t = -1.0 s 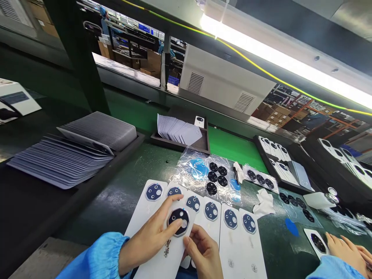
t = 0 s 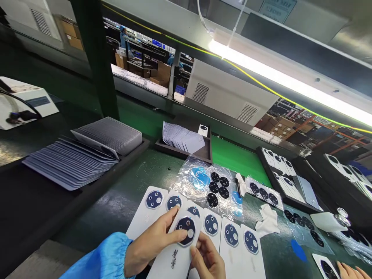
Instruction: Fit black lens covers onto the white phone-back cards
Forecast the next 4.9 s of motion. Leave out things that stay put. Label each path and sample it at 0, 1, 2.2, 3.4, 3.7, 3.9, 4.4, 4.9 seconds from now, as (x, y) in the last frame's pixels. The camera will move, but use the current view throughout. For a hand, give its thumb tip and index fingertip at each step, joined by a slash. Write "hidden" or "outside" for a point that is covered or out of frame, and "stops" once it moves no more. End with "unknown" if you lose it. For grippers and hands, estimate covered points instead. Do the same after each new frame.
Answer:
white phone-back card: (176, 254) (176, 264) (165, 248) (183, 227) (184, 227) (185, 226) (185, 225) (195, 218)
black round lens cover: (212, 200) (212, 200) (212, 200) (212, 199) (212, 199) (212, 199) (212, 200) (236, 204)
blue protective film: (185, 231) (185, 245) (204, 253) hidden hidden hidden hidden hidden
left hand: (191, 231)/(191, 216) (174, 261)/(187, 219) (169, 219)/(169, 197) (185, 212)/(183, 190) (187, 211)/(186, 190) (187, 212)/(187, 192) (188, 209)/(187, 190) (198, 203)/(195, 185)

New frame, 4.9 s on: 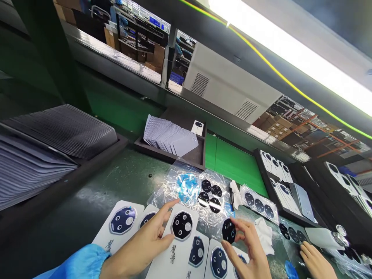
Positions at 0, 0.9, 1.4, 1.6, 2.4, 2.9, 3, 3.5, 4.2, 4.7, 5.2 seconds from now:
white phone-back card: (173, 251) (177, 239) (177, 239) (177, 240) (178, 239) (176, 240) (176, 240) (175, 241) (179, 248) (181, 253) (180, 252)
black round lens cover: (229, 230) (216, 226) (215, 227) (215, 227) (215, 227) (215, 227) (215, 227) (216, 227) (214, 232) (192, 230) (191, 230)
left hand: (179, 232)/(180, 199) (181, 224)/(180, 195) (181, 225)/(180, 196) (181, 226)/(181, 197) (183, 226)/(182, 196) (182, 223)/(180, 194) (181, 224)/(181, 194) (181, 226)/(182, 195) (185, 231)/(184, 200) (183, 239)/(186, 207) (181, 238)/(186, 208)
right hand: (226, 235)/(228, 218) (214, 233)/(219, 215) (213, 234)/(218, 218) (213, 234)/(219, 218) (213, 234)/(217, 218) (215, 233)/(219, 218) (215, 233)/(218, 219) (214, 233)/(219, 218) (211, 240)/(216, 221) (190, 238)/(196, 219) (188, 239)/(194, 218)

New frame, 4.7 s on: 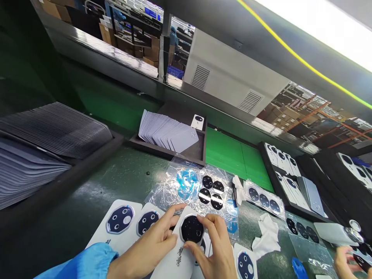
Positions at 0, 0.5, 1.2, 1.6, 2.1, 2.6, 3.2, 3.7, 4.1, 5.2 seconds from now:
white phone-back card: (180, 253) (179, 252) (176, 254) (171, 256) (168, 257) (168, 257) (167, 258) (164, 261) (161, 264) (168, 267)
black round lens cover: (192, 229) (190, 229) (190, 229) (184, 231) (183, 230) (182, 229) (182, 229) (180, 232) (177, 235) (185, 238)
left hand: (181, 238)/(186, 205) (179, 237)/(185, 206) (184, 228)/(187, 208) (183, 218)/(183, 213) (185, 215)/(181, 211) (185, 213)/(181, 209) (185, 239)/(183, 208) (184, 247)/(184, 208) (184, 246)/(184, 216) (183, 253)/(182, 209)
right hand: (190, 238)/(196, 218) (188, 238)/(194, 216) (183, 239)/(192, 219) (181, 242)/(189, 217) (182, 242)/(188, 218) (199, 226)/(194, 221) (198, 225)/(193, 222) (196, 228)/(191, 226) (193, 237)/(188, 237) (198, 227)/(196, 246)

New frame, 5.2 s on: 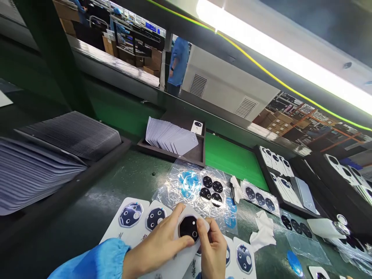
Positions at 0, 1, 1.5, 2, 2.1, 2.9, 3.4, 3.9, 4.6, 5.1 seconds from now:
white phone-back card: (176, 253) (178, 208) (185, 164) (189, 143) stops
white phone-back card: (120, 236) (120, 236) (120, 236) (109, 231) (107, 230) (174, 240) (180, 233) (168, 234) (167, 234) (171, 237)
black round lens cover: (189, 229) (190, 176) hidden hidden hidden hidden hidden hidden hidden hidden
blue protective film: (130, 215) (130, 215) (130, 215) (125, 203) (124, 201) (182, 217) (187, 212) (181, 213) (180, 210) (182, 215)
left hand: (188, 241)/(185, 206) (166, 188)/(170, 182) (99, 240)/(134, 196) unknown
right hand: (201, 217)/(199, 235) (193, 195)/(200, 174) unknown

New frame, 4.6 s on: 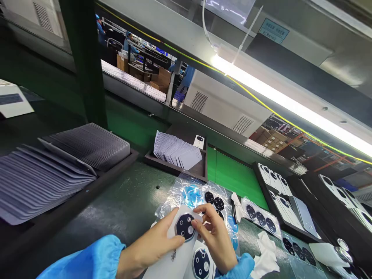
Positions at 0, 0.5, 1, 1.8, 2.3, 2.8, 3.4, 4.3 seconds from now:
white phone-back card: (173, 253) (177, 256) (172, 252) (170, 232) (177, 241) (177, 239) (176, 235) (177, 235)
blue protective film: (185, 226) (186, 232) (185, 228) (196, 191) hidden hidden hidden hidden
left hand: (189, 237)/(189, 213) (187, 246)/(189, 213) (190, 237)/(187, 214) (184, 209)/(182, 195) (188, 227)/(188, 206) (186, 227)/(188, 204) (188, 220)/(186, 204) (187, 221)/(185, 204)
right hand: (192, 219)/(191, 213) (196, 218)/(195, 222) (194, 230)/(189, 239) (196, 189)/(197, 188) (207, 221)/(208, 211) (207, 220)/(210, 209) (209, 215)/(203, 205) (211, 220)/(207, 206)

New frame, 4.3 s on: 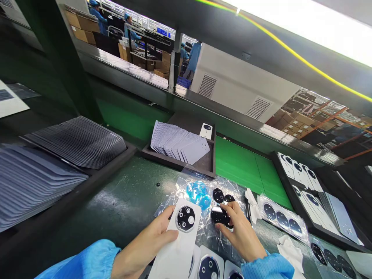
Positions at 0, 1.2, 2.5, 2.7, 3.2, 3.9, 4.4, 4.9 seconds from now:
white phone-back card: (177, 246) (179, 254) (176, 260) (176, 261) (175, 264) (172, 268) (169, 274) (169, 274)
black round lens cover: (219, 215) (190, 226) (188, 231) (188, 231) (188, 234) (186, 236) (186, 239) (186, 240)
left hand: (188, 234)/(189, 206) (183, 242)/(186, 211) (185, 224)/(186, 226) (185, 225)/(185, 231) (186, 227)/(186, 230) (183, 225)/(189, 218) (188, 232)/(193, 220) (184, 227)/(190, 215)
right hand: (221, 222)/(216, 206) (191, 239)/(191, 222) (191, 244)/(190, 226) (190, 246)/(189, 228) (189, 249)/(190, 230) (179, 245)/(189, 228) (177, 248)/(191, 231) (179, 247)/(191, 234)

